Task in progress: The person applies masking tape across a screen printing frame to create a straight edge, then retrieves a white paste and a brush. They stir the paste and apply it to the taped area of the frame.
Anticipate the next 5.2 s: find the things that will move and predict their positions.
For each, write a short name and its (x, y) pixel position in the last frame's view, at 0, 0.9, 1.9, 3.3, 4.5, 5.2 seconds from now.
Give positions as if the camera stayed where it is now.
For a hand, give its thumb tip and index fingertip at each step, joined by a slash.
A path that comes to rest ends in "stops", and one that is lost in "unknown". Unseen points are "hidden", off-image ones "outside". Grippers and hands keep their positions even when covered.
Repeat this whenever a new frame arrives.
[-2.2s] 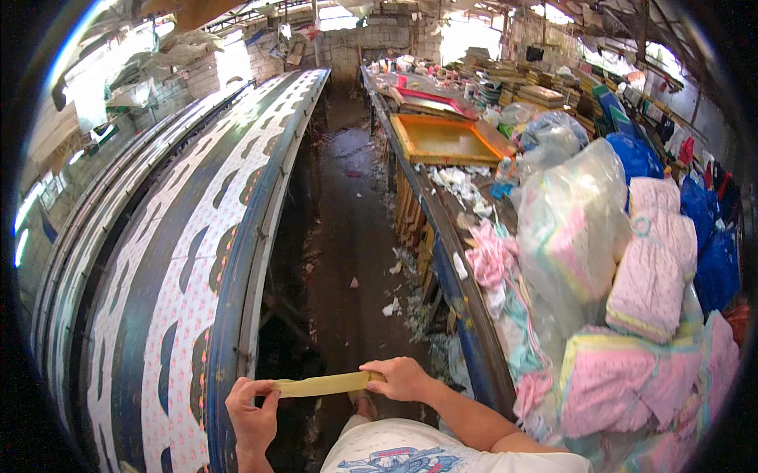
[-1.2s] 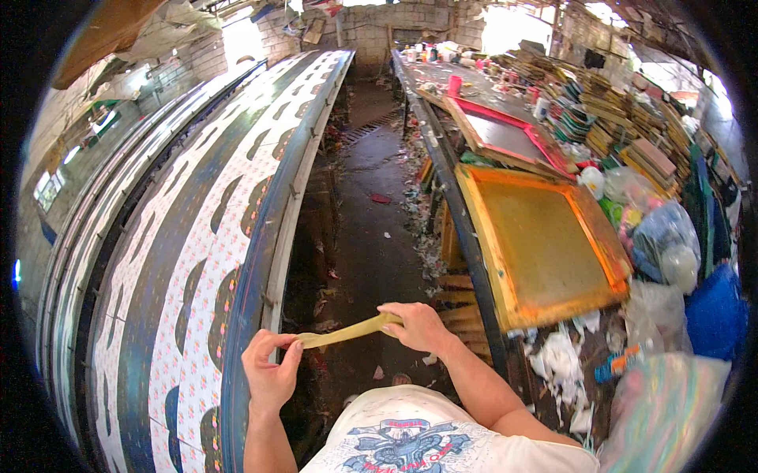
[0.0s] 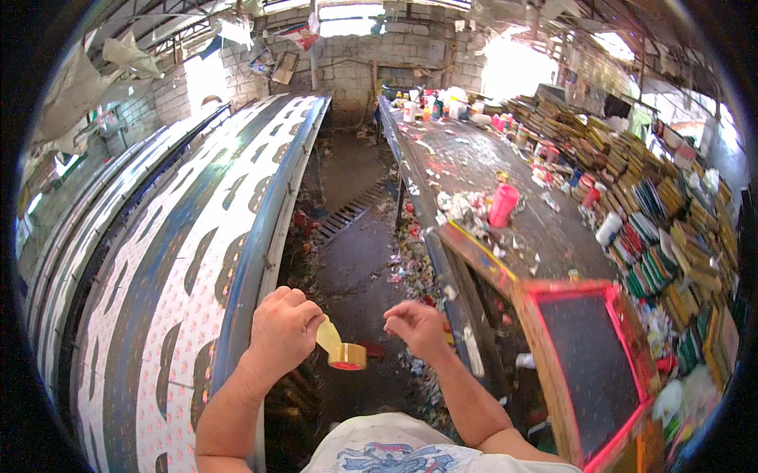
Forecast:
roll of tan tape with red core: (347, 356) (348, 169) (363, 126) (378, 166) (332, 314) outside
left hand: (320, 318)/(316, 318) (343, 157)/(341, 156) (362, 124)/(360, 122) (382, 135)/(383, 133) (397, 331)/(405, 332) outside
right hand: (386, 322)/(385, 317) (394, 81)/(388, 90) (377, 138)/(379, 136) (372, 188)/(392, 196) (330, 329)/(322, 348) outside

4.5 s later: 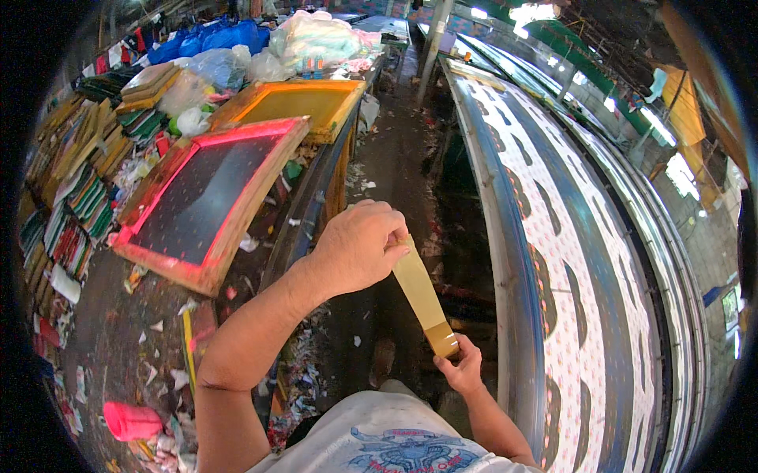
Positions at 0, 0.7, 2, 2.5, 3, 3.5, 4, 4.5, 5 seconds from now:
roll of tan tape with red core: (443, 341) (418, 143) (424, 69) (406, 53) (399, 26) (385, 37) (379, 34) (386, 30) (406, 30)
thin wooden stick: hidden hidden hidden hidden hidden hidden (352, 62) (401, 47) (420, 54)
left hand: (400, 246)/(393, 240) (394, 101)/(390, 97) (412, 46)/(410, 45) (407, 31)/(405, 31) (392, 12)/(391, 12) (372, 11)/(373, 9) (366, 14)/(368, 13) (374, 16)/(375, 14) (399, 19)/(399, 18)
right hand: (432, 358)/(442, 338) (417, 170)/(419, 158) (429, 80)/(430, 79) (412, 65)/(408, 64) (380, 65)/(375, 63) (349, 88)/(349, 88) (357, 58)/(357, 59) (413, 38)/(410, 38) (417, 57)/(415, 57)

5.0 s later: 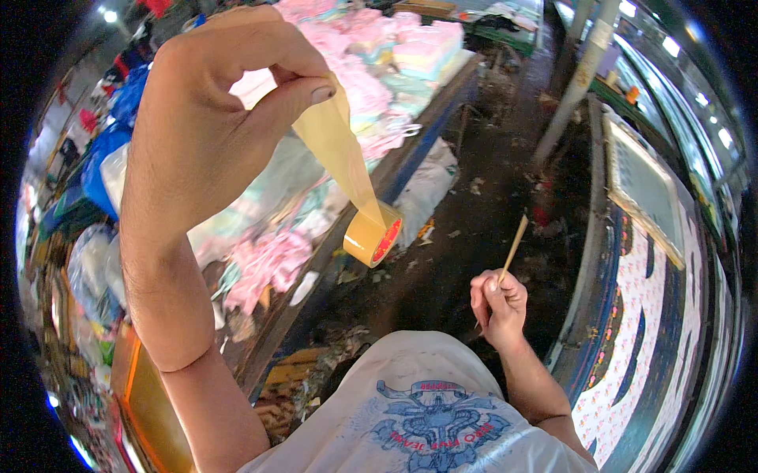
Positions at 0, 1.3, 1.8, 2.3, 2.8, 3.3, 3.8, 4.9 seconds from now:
roll of tan tape with red core: (373, 234) (607, 139) (619, 142) (645, 149) (681, 204) (684, 240) (683, 250) (681, 234)
thin wooden stick: (508, 263) (616, 167) (630, 156) (650, 157) (687, 202) (689, 232) hidden (689, 237)
left hand: (315, 90)/(312, 81) (591, 75)/(591, 75) (612, 93)/(613, 94) (646, 128)/(646, 131) (675, 171)/(674, 172) (673, 184)/(672, 184) (670, 180)/(669, 180) (675, 167)/(675, 168)
right hand: (483, 285)/(474, 278) (599, 151)/(599, 156) (617, 141)/(618, 148) (642, 150)/(643, 157) (679, 199)/(681, 207) (681, 229)/(685, 240) (680, 248)/(683, 259) (678, 232)/(679, 242)

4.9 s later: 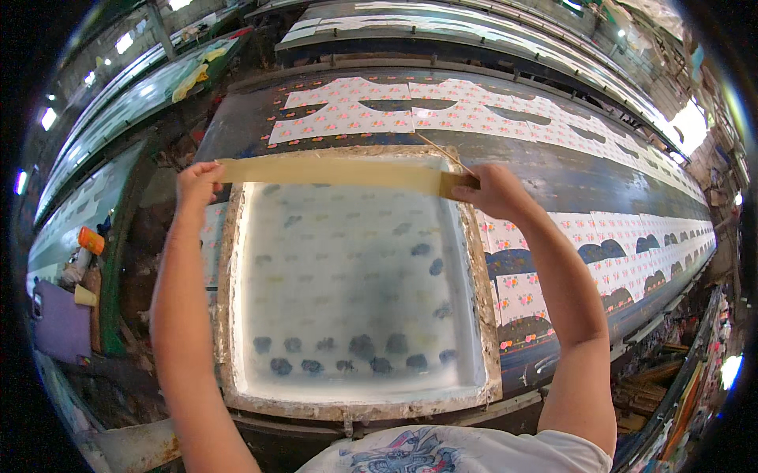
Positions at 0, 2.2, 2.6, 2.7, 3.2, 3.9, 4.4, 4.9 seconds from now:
roll of tan tape with red core: (457, 186) hidden hidden (434, 362) (450, 408) (412, 393) (403, 396) (406, 394)
thin wooden stick: (447, 155) hidden (509, 323) (484, 332) (491, 320) (448, 310) (432, 317) (435, 319)
right hand: (455, 194)/(466, 189) (493, 305)/(467, 321) (483, 318)/(463, 323) (463, 330)/(453, 325) (460, 326)/(448, 329) (403, 338)/(404, 339) (391, 348)/(395, 348) (400, 343)/(402, 343)

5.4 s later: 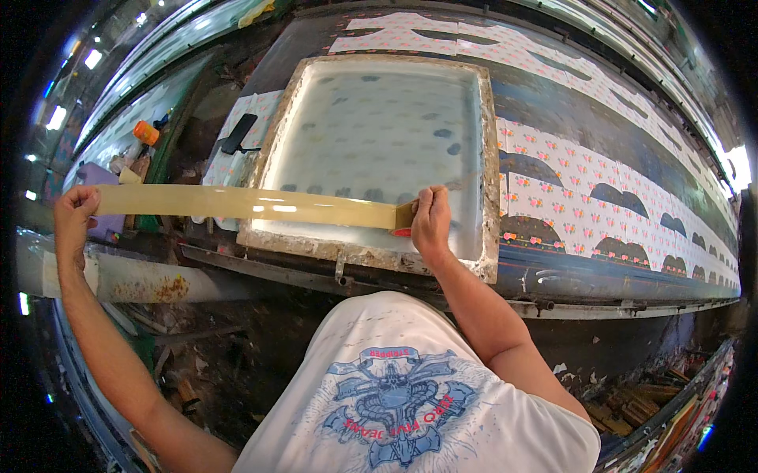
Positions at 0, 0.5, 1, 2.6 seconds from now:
roll of tan tape with red core: (407, 219) (397, 224) (388, 225) (385, 222)
thin wooden stick: (444, 174) (449, 165) (420, 149) (392, 143)
left hand: (94, 193)/(96, 195) (92, 210)/(93, 213) (92, 237)/(94, 240) (95, 272)/(96, 274)
right hand: (422, 188)/(420, 194) (411, 188)/(408, 193) (388, 190)/(392, 202) (379, 183)/(383, 197)

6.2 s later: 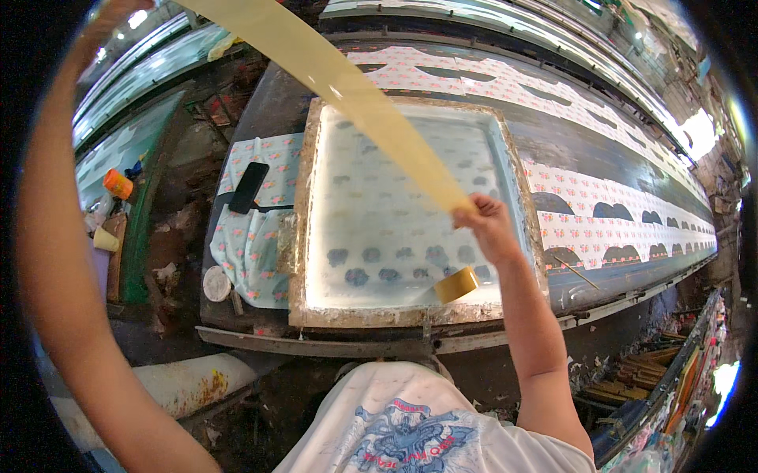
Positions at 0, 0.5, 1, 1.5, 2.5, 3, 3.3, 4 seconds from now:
cut strip of tan tape: (349, 92) (413, 105) (419, 129) (417, 131) (416, 137) stops
right hand: (457, 212)/(457, 209) (523, 145)/(525, 146) (505, 141)/(512, 141) (500, 141)/(508, 142) (497, 145)/(503, 143) stops

